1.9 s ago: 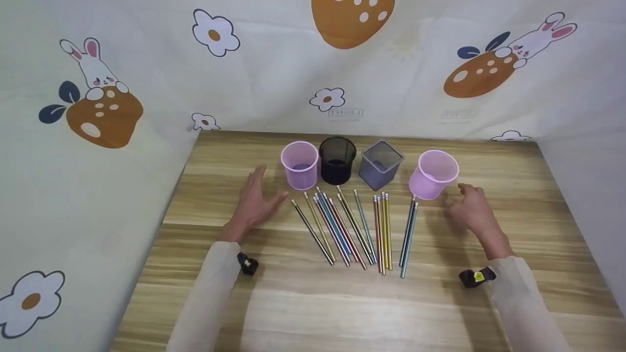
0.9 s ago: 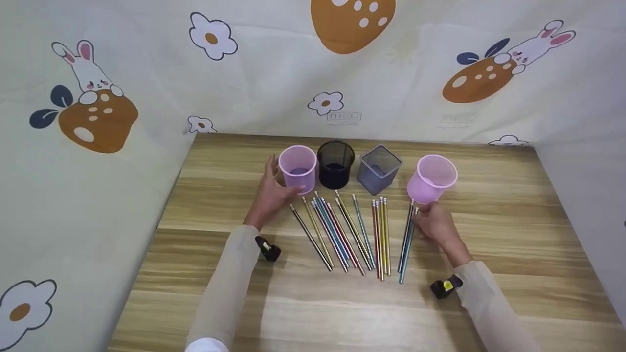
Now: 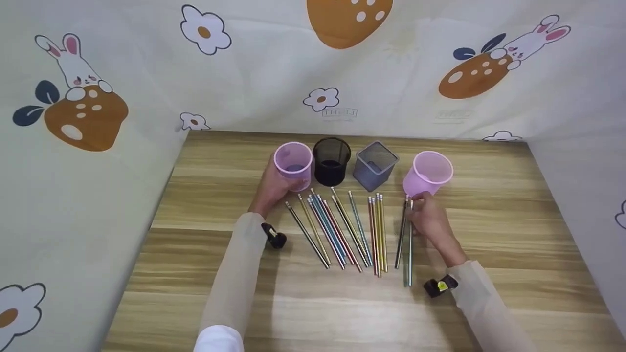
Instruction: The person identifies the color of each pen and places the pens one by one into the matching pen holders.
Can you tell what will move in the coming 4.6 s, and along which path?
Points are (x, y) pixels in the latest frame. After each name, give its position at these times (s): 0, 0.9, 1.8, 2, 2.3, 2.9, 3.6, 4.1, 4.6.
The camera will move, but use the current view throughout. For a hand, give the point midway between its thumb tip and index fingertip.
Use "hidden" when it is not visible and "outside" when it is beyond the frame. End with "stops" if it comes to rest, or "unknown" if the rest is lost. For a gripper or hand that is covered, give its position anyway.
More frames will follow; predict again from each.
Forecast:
blue pencil: (410, 244) (371, 217) (327, 160) (320, 143) (320, 138) (314, 151) (309, 161) (298, 143) (298, 143)
left hand: (293, 167) (292, 170) (291, 169) (291, 169) (292, 170) (292, 169) (291, 169) (289, 169) (279, 165)
right hand: (407, 209) (369, 183) (332, 128) (330, 115) (333, 111) (323, 133) (315, 143) (335, 136) (358, 148)

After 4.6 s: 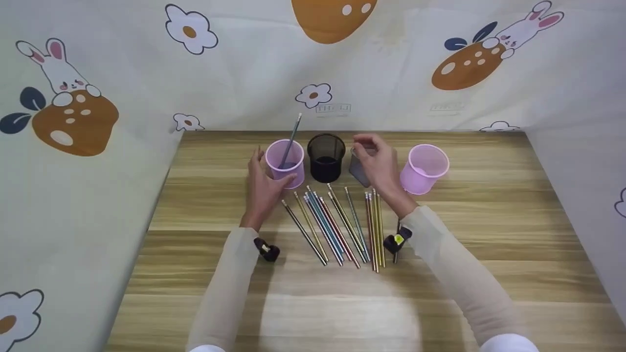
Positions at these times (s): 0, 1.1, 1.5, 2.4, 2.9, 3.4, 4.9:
black pencil: (397, 231) (397, 229) (398, 228) (393, 226) (372, 178) (368, 132) (346, 143)
left hand: (273, 163) (318, 175) (323, 166) (325, 161) stops
right hand: (351, 144) (400, 200) (400, 206) (381, 192) (372, 146) (384, 103) (359, 133)

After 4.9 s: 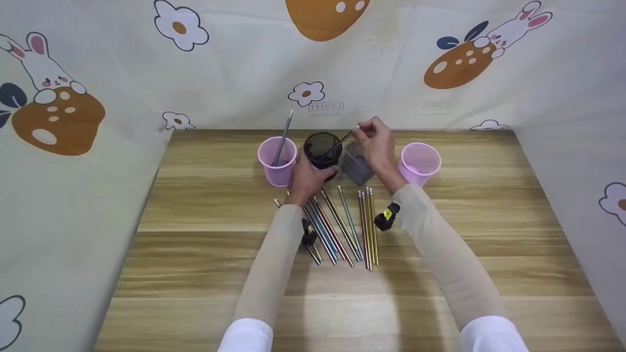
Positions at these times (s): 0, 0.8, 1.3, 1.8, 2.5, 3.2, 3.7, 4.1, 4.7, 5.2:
yellow pencil: (340, 222) (340, 222) (340, 222) (340, 222) (340, 222) (339, 221) (343, 216) (358, 191) (379, 136) (384, 114)
left hand: (320, 158) (320, 159) (319, 159) (316, 165) (326, 186) (319, 190) (329, 179) (347, 155) (353, 102) (361, 87)
right hand: (353, 131) (362, 133) (382, 136) (422, 144) (423, 164) (413, 174) stops

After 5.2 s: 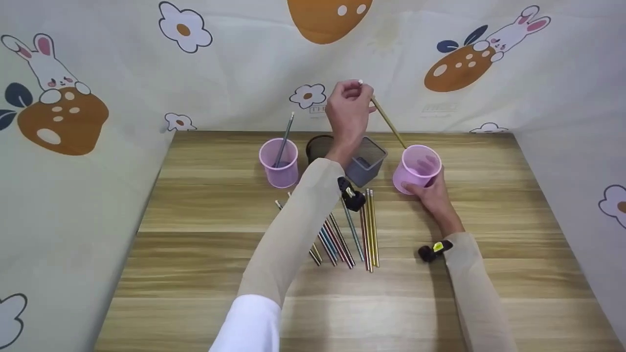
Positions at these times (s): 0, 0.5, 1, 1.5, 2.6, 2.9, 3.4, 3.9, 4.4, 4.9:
yellow pencil: (384, 115) (397, 135) (398, 151) (404, 160) stops
left hand: (363, 89) (381, 113) (383, 133) (387, 147) (389, 152) (382, 155) (355, 162) (319, 181) (301, 194) (289, 199)
right hand: (412, 174) (412, 174) (412, 174) (412, 175) (412, 175) (412, 175) (423, 185) (402, 200) (382, 184) (373, 172)

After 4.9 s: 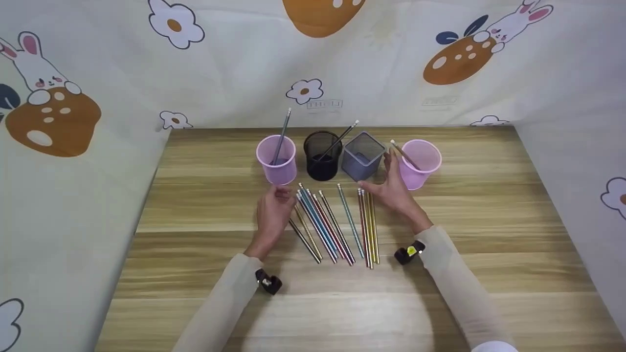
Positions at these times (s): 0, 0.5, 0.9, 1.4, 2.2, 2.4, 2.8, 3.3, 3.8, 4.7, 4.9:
red pencil: (317, 229) (317, 229) (316, 229) (320, 224) (328, 188) (334, 163) (347, 133) (349, 141) (353, 151) (348, 148) (348, 148)
black and gold striped pencil: (298, 233) (298, 233) (298, 233) (301, 238) (280, 242) (293, 252) stops
left hand: (288, 197) (292, 200) (296, 200) (295, 201) (310, 155) (314, 131) (315, 111) (324, 125) (333, 140) (328, 153) (327, 158)

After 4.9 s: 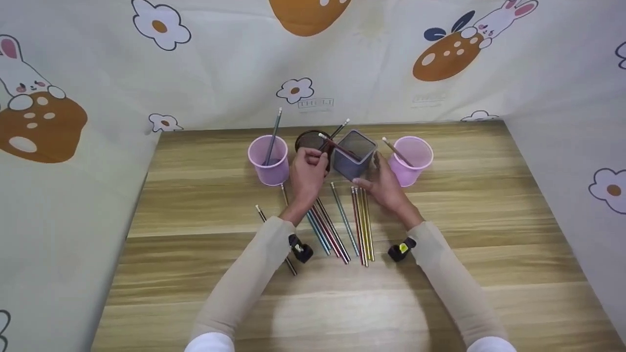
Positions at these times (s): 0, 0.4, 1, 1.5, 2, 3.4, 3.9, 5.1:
yellow pencil: (286, 200) (286, 200) (286, 200) (291, 220) (289, 220) (362, 188) (380, 145) (394, 156)
left hand: (319, 158) (304, 172) (280, 196) (281, 200) (279, 200) (344, 158) (355, 124) (374, 146)
right hand: (360, 168) (379, 184) (413, 179) (407, 168) stops

